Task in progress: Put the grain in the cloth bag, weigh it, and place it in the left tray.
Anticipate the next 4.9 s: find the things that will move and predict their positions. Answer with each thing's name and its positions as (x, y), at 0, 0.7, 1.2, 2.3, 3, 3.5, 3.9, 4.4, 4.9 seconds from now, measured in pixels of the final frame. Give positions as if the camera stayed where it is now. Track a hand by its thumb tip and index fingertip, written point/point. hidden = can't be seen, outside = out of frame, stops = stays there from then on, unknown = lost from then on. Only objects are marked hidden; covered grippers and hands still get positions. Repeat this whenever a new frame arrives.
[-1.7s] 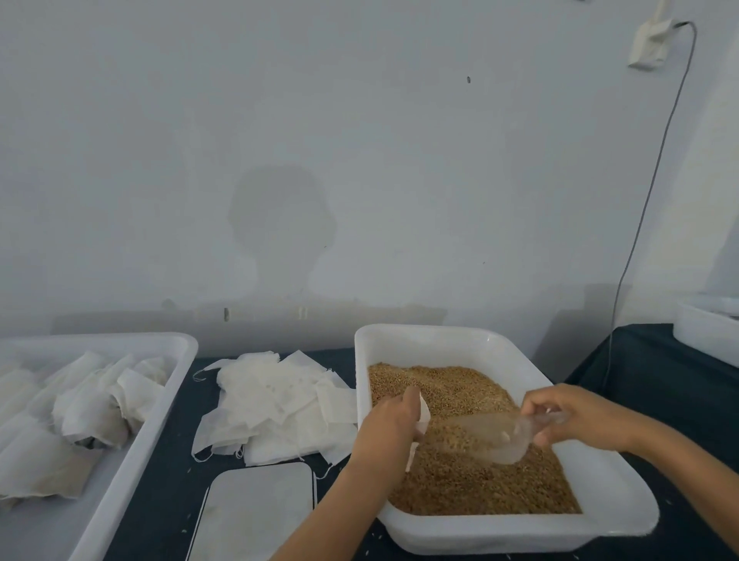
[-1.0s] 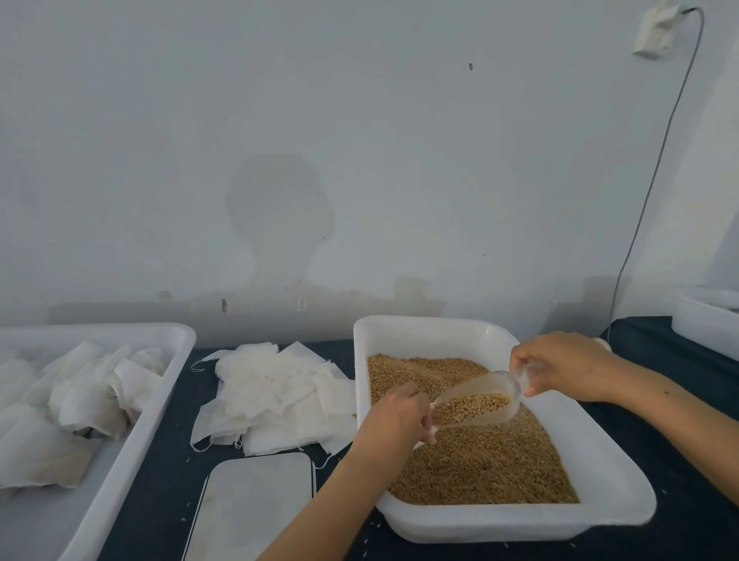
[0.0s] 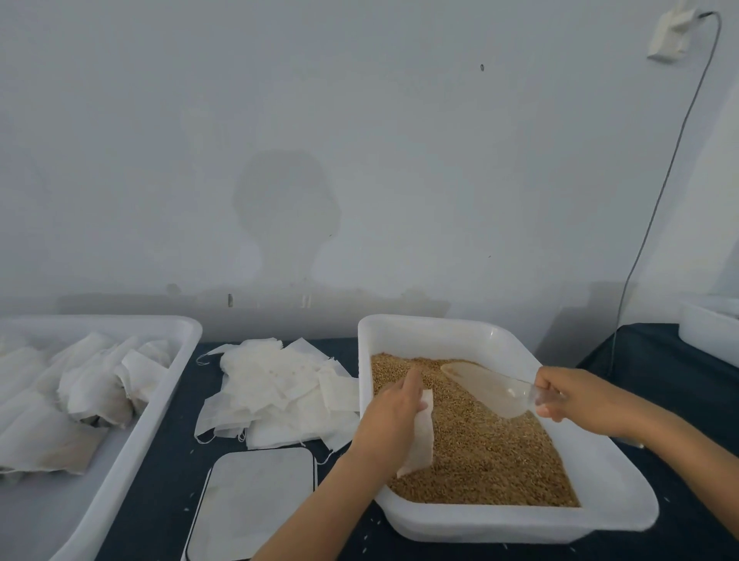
clear plastic scoop: (502, 393) (444, 434) stops
white cloth bag: (419, 435) (386, 386) (283, 420) (262, 470) (266, 469) (176, 416) outside outside outside
left hand: (421, 393)/(419, 394) (373, 342)/(368, 351) (269, 401)/(255, 410) (208, 438)/(202, 431) (273, 448)/(253, 409) (167, 363)/(136, 397) outside outside (112, 390)/(113, 395)
right hand: (533, 409)/(543, 408) (434, 369)/(425, 376) (290, 401)/(293, 428) (318, 430)/(317, 416) (275, 435)/(278, 418) (153, 366)/(147, 353) (3, 491)/outside (15, 554)/outside (268, 365)/(270, 354)

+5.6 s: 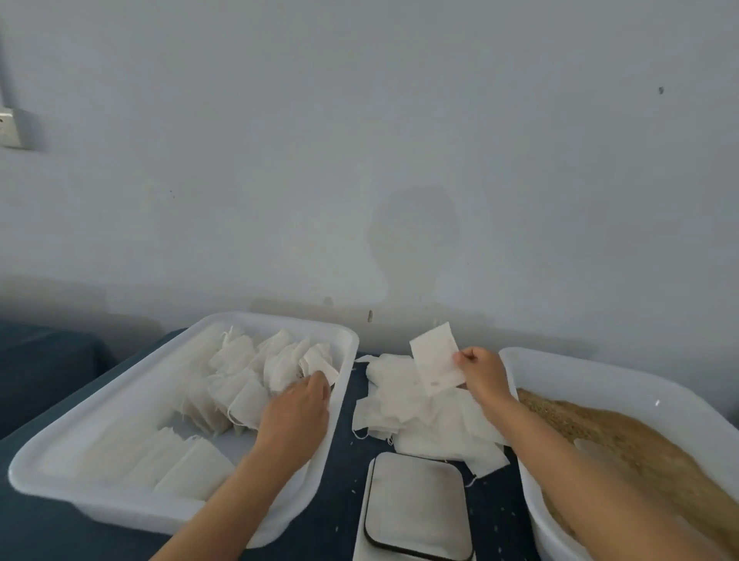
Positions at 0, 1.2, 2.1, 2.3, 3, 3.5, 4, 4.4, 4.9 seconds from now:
clear plastic scoop: (600, 459) hidden hidden hidden hidden (662, 496) (679, 509) (651, 526) (712, 474)
white cloth bag: (436, 359) (605, 463) (619, 462) (617, 461) (626, 492) (617, 492) (578, 437) (577, 456) (587, 474)
left hand: (321, 385)/(324, 388) (617, 456)/(621, 470) (630, 447)/(613, 454) (628, 482)/(609, 458) (638, 483)/(613, 479) (616, 453)/(610, 469) (561, 436)/(587, 421) (561, 445)/(586, 435) (596, 453)/(596, 451)
right hand: (457, 355)/(453, 367) (605, 454)/(585, 461) (617, 449)/(590, 452) (617, 449)/(594, 458) (629, 470)/(638, 488) (677, 504)/(691, 517) (700, 491)/(683, 481) (669, 525)/(664, 514) outside

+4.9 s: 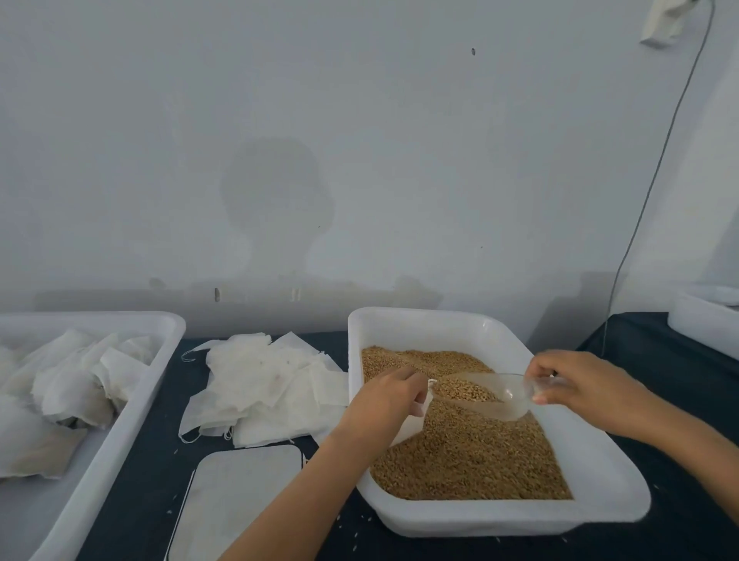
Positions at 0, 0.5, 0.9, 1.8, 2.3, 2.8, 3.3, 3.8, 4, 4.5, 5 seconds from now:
clear plastic scoop: (494, 396) (481, 386) (480, 389) (453, 422) stops
white cloth bag: (415, 416) (410, 428) (412, 425) (410, 401) (380, 380) (245, 441) (255, 463) (254, 468) (254, 468) (259, 465) (216, 417)
left hand: (419, 396)/(419, 394) (424, 401)/(419, 396) (420, 399)/(417, 396) (406, 370)/(405, 374) (373, 335)/(368, 339) (246, 402)/(218, 378) (238, 429)/(230, 427) (187, 427)/(186, 421) (190, 428)/(191, 421) (248, 439)/(232, 421) (217, 397)/(194, 418)
right hand: (525, 394)/(526, 394) (508, 369)/(503, 365) (509, 378)/(514, 378) (477, 423)/(466, 387) (400, 340)/(386, 350) (267, 385)/(268, 409) (276, 421)/(267, 430) (303, 418)/(299, 407) (300, 418)/(295, 408) (281, 430)/(281, 419) (218, 389)/(217, 375)

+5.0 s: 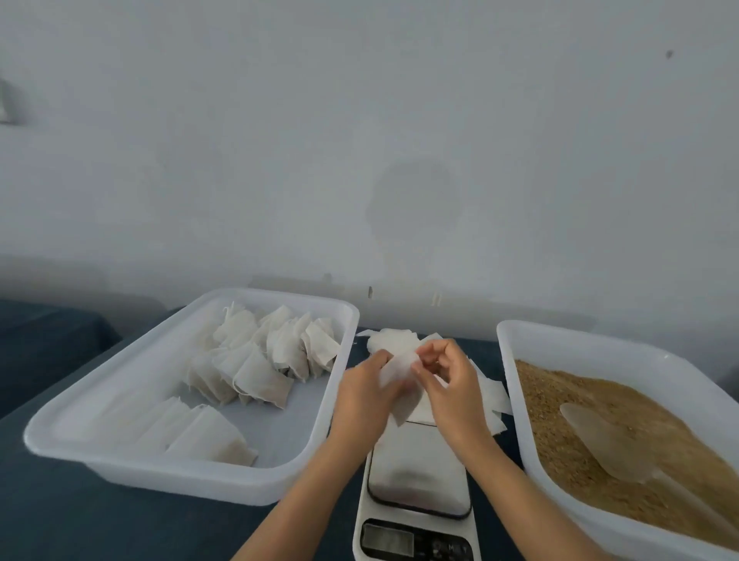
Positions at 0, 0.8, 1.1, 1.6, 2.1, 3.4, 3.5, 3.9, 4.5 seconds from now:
white cloth bag: (403, 387) (233, 433) (235, 444) stops
white cloth bag: hidden hidden hidden hidden (457, 327) (618, 428) (618, 430) (619, 442) (617, 441)
left hand: (408, 371)/(393, 383) (229, 430)/(223, 409) (243, 383)/(237, 374) (294, 375)/(295, 375) (368, 352)/(372, 347) (628, 446)/(627, 445) (632, 445)/(629, 441) (632, 448)/(631, 447) (631, 446)/(628, 448)
right hand: (412, 364)/(415, 353) (253, 449)/(241, 459) (274, 401)/(248, 410) (401, 378)/(413, 361) (473, 320)/(477, 343) (617, 417)/(623, 424) (617, 417)/(612, 420) (618, 416)/(614, 427) (619, 409)/(602, 424)

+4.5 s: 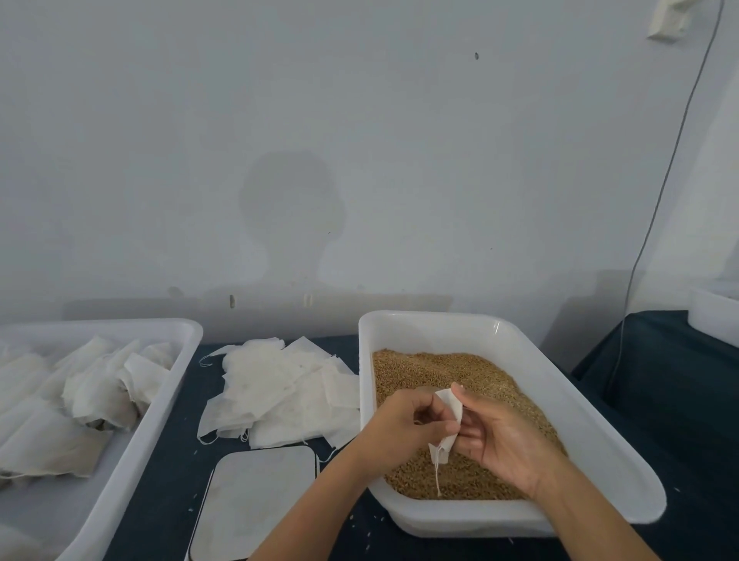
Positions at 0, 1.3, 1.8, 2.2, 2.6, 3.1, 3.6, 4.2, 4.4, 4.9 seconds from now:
clear plastic scoop: hidden (464, 422) (474, 460) (467, 456) (505, 391) (480, 377) (492, 375) (465, 467) (465, 467) (489, 380)
white cloth bag: (446, 422) (436, 453) (410, 376) (416, 414) (431, 410) (423, 424) (418, 421) (416, 399) (410, 413) (412, 419)
left hand: (458, 424)/(454, 428) (434, 406)/(434, 414) (413, 371)/(408, 367) (426, 394)/(425, 395) (422, 402)/(423, 400) (429, 405)/(427, 399) (417, 388)/(417, 395) (414, 371)/(416, 372) (414, 375)/(417, 376) (421, 392)/(416, 391)
right hand: (445, 391)/(434, 408) (482, 427)/(485, 430) (494, 436)/(484, 431) (502, 456)/(499, 448) (535, 397)/(535, 395) (504, 353)/(494, 348) (526, 335)/(513, 341) (482, 458)/(480, 453) (487, 463)/(486, 455) (522, 379)/(521, 374)

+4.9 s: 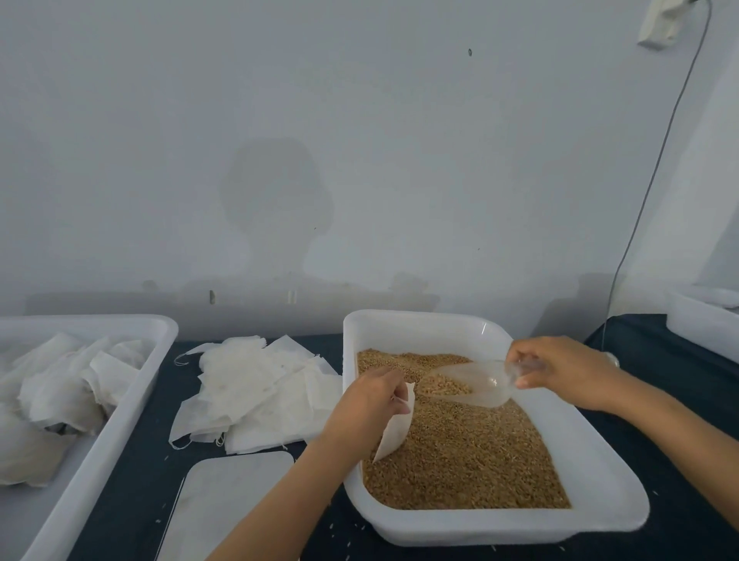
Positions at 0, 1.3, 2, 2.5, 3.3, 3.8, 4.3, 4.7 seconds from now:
clear plastic scoop: (476, 384) (446, 429) (452, 441) stops
white cloth bag: (396, 423) (397, 400) (461, 416) (474, 411) (423, 430) (356, 393) (235, 481) (235, 484)
left hand: (406, 396)/(401, 395) (384, 364)/(386, 372) (429, 404)/(426, 403) (439, 412)/(432, 417) (436, 395)/(436, 397) (346, 366)/(355, 384) (212, 450)/(206, 473) (195, 456)/(198, 439)
right hand: (509, 384)/(508, 379) (481, 444)/(476, 411) (478, 439)/(465, 423) (491, 430)/(479, 416) (427, 417)/(425, 410) (359, 383)/(361, 366) (230, 468)/(259, 473) (260, 450)/(256, 444)

